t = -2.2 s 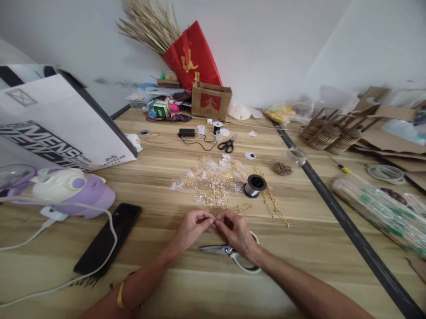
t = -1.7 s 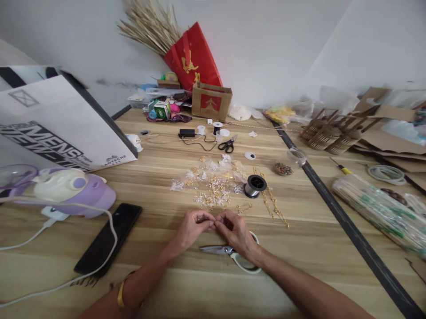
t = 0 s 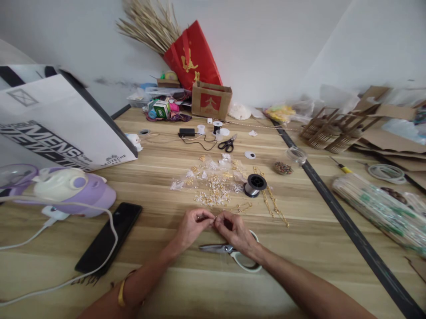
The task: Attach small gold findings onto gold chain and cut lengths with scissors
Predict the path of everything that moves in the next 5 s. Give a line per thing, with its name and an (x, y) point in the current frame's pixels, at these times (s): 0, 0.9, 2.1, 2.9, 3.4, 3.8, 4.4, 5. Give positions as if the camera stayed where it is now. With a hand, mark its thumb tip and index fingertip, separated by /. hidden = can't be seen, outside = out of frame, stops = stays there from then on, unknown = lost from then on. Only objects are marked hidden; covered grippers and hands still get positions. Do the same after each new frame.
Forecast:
left hand: (214, 221)/(215, 221) (215, 220)/(216, 221) (214, 220)/(215, 222) (211, 219)/(212, 223) (213, 218)/(213, 223) (215, 219)/(214, 224) (219, 222)/(216, 215) (222, 225)/(217, 226)
right hand: (215, 224)/(218, 229) (215, 223)/(217, 227) (216, 222)/(216, 227) (223, 211)/(223, 218) (216, 221)/(216, 220) (216, 222)/(217, 226) (218, 220)/(218, 224) (219, 221)/(218, 224)

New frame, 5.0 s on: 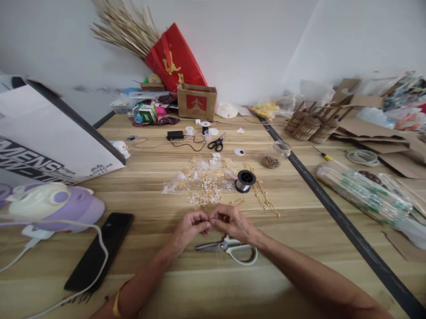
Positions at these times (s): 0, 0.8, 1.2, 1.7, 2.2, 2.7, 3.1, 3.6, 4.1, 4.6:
left hand: (215, 224)/(210, 225) (212, 221)/(207, 223) (212, 221)/(208, 223) (211, 221)/(207, 223) (207, 215)/(206, 218) (204, 211)/(202, 215) (207, 214)/(205, 218) (209, 218)/(205, 221) stops
right hand: (211, 220)/(211, 223) (232, 207)/(228, 210) (225, 218)/(223, 221) (225, 216)/(222, 219) (222, 212)/(221, 216) (222, 216)/(221, 218) (223, 215)/(222, 218) (224, 211)/(225, 214) (220, 217)/(216, 216) (212, 223)/(209, 227)

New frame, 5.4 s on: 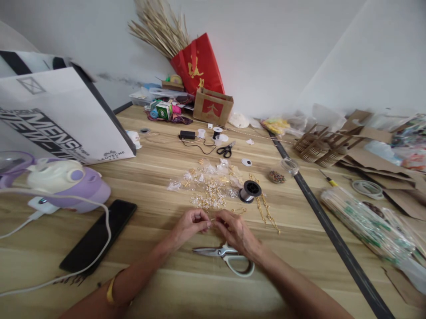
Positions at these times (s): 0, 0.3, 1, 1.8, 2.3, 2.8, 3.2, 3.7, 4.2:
left hand: (214, 224)/(208, 224) (214, 224)/(208, 225) (214, 223)/(209, 227) (216, 222)/(210, 226) (217, 226)/(211, 230) (219, 228)/(213, 231) (225, 227)/(217, 227) (223, 223)/(218, 224) (224, 228)/(217, 226)
right hand: (216, 223)/(213, 224) (215, 223)/(213, 229) (215, 224)/(213, 228) (220, 222)/(217, 226) (219, 222)/(216, 225) (219, 221)/(216, 224) (222, 219)/(219, 221) (224, 218)/(221, 219) (222, 219)/(219, 222)

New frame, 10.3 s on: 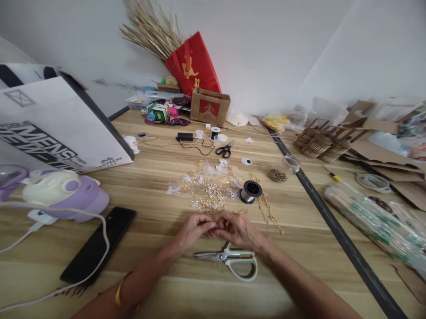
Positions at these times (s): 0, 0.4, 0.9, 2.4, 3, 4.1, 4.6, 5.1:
right hand: (217, 231)/(216, 226) (215, 229)/(216, 228) (215, 227)/(217, 226) (213, 228)/(216, 232) (214, 223)/(217, 227) (224, 225)/(222, 229) (218, 224)/(216, 228) (217, 224)/(217, 229)

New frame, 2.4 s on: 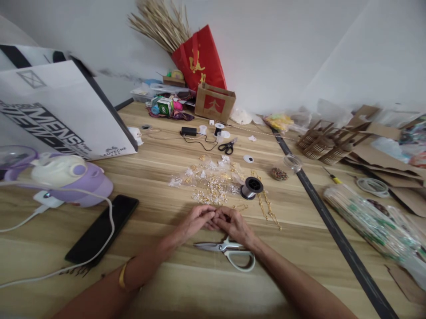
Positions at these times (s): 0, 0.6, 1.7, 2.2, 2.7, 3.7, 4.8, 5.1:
left hand: (219, 214)/(220, 215) (219, 218)/(215, 218) (220, 218)/(215, 223) (219, 223)/(216, 226) (219, 222)/(217, 228) (218, 213)/(216, 221) (216, 225)/(215, 231) (220, 219)/(218, 227)
right hand: (214, 220)/(216, 224) (216, 214)/(218, 218) (225, 216)/(223, 220) (220, 215)/(218, 219) (219, 216)/(218, 220) (224, 219)/(220, 218) (218, 219)/(217, 224) (226, 211)/(222, 206)

